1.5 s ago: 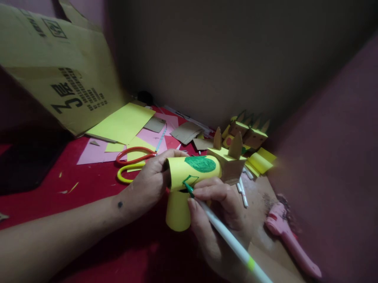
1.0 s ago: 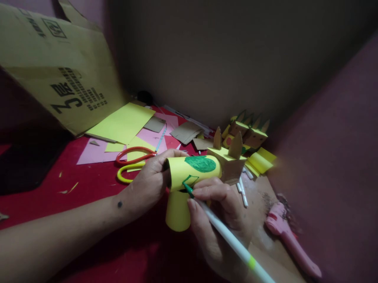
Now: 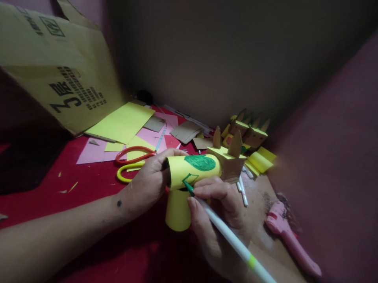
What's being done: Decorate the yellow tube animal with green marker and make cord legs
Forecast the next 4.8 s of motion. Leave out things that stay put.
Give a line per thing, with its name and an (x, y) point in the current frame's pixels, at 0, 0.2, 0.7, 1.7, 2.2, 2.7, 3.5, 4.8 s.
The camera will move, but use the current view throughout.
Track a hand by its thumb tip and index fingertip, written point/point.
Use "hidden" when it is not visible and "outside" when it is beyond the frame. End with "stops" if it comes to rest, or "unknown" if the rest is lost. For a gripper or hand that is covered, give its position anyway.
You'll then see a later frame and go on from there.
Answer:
right hand: (192, 201)/(195, 201) (195, 199)/(198, 202) (197, 197)/(200, 200) (198, 198)/(202, 200) (199, 197)/(203, 197) (199, 193)/(206, 194) stops

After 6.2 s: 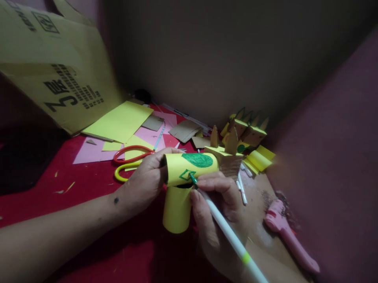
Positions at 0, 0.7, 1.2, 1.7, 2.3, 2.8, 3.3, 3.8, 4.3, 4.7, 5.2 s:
right hand: (195, 195)/(199, 191) (200, 192)/(204, 190) (198, 195)/(200, 193) (196, 197)/(198, 194) (197, 197)/(197, 197) (199, 194)/(200, 194) (198, 194)/(199, 196) (196, 198)/(196, 198) (196, 197)/(197, 195) (196, 196)/(196, 199) (195, 198)/(194, 198)

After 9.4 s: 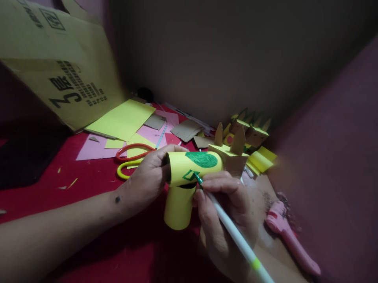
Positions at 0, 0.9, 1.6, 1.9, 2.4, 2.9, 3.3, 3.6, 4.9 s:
white-barreled green marker: (234, 231) (231, 233) (232, 232) (230, 233) (234, 233) (229, 232) (233, 232) (232, 232) (250, 238)
left hand: (193, 163)/(191, 154) (192, 161)/(190, 154) (193, 163)/(192, 155) (193, 163)/(191, 156) (193, 163)/(190, 155) (192, 163)/(191, 155) (193, 163)/(191, 153) (193, 162)/(190, 153) (196, 162)/(199, 152)
right hand: (202, 195)/(204, 192) (199, 197)/(201, 194) (201, 194)/(202, 193) (200, 195)/(201, 195) (203, 196)/(204, 194) (199, 195)/(201, 192) (200, 196)/(202, 194) (199, 197)/(203, 195) (213, 193)/(212, 185)

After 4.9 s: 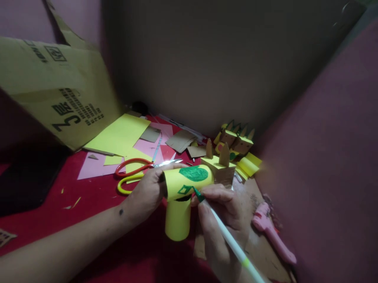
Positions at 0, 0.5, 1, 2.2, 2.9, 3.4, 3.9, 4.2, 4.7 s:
white-barreled green marker: (229, 237) (228, 248) (226, 248) (225, 247) (229, 247) (227, 246) (231, 248) (232, 250) (228, 248)
left hand: (190, 177)/(192, 166) (190, 182)/(191, 170) (191, 183)/(192, 170) (189, 183)/(192, 169) (188, 183)/(191, 168) (189, 183)/(192, 170) stops
right hand: (204, 204)/(202, 199) (197, 213)/(199, 210) (196, 214)/(199, 211) (194, 212)/(196, 210) (199, 211)/(202, 210) (196, 210)/(198, 209) (201, 208)/(202, 211) (202, 212)/(205, 211) (197, 211)/(201, 209)

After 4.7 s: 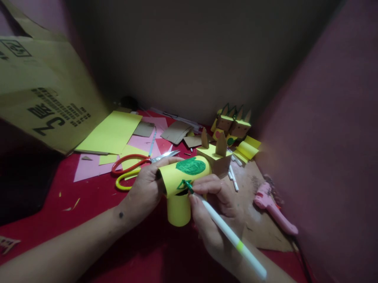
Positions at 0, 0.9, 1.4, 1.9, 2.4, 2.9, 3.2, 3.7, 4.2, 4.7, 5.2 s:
right hand: (193, 198)/(195, 195) (199, 197)/(200, 196) (192, 200)/(196, 197) (192, 199)/(194, 197) (190, 200)/(191, 199) (190, 200)/(191, 200) (190, 201)/(192, 201) (189, 204)/(189, 206) (192, 200)/(193, 201) (191, 202)/(193, 202) (191, 202)/(191, 205)

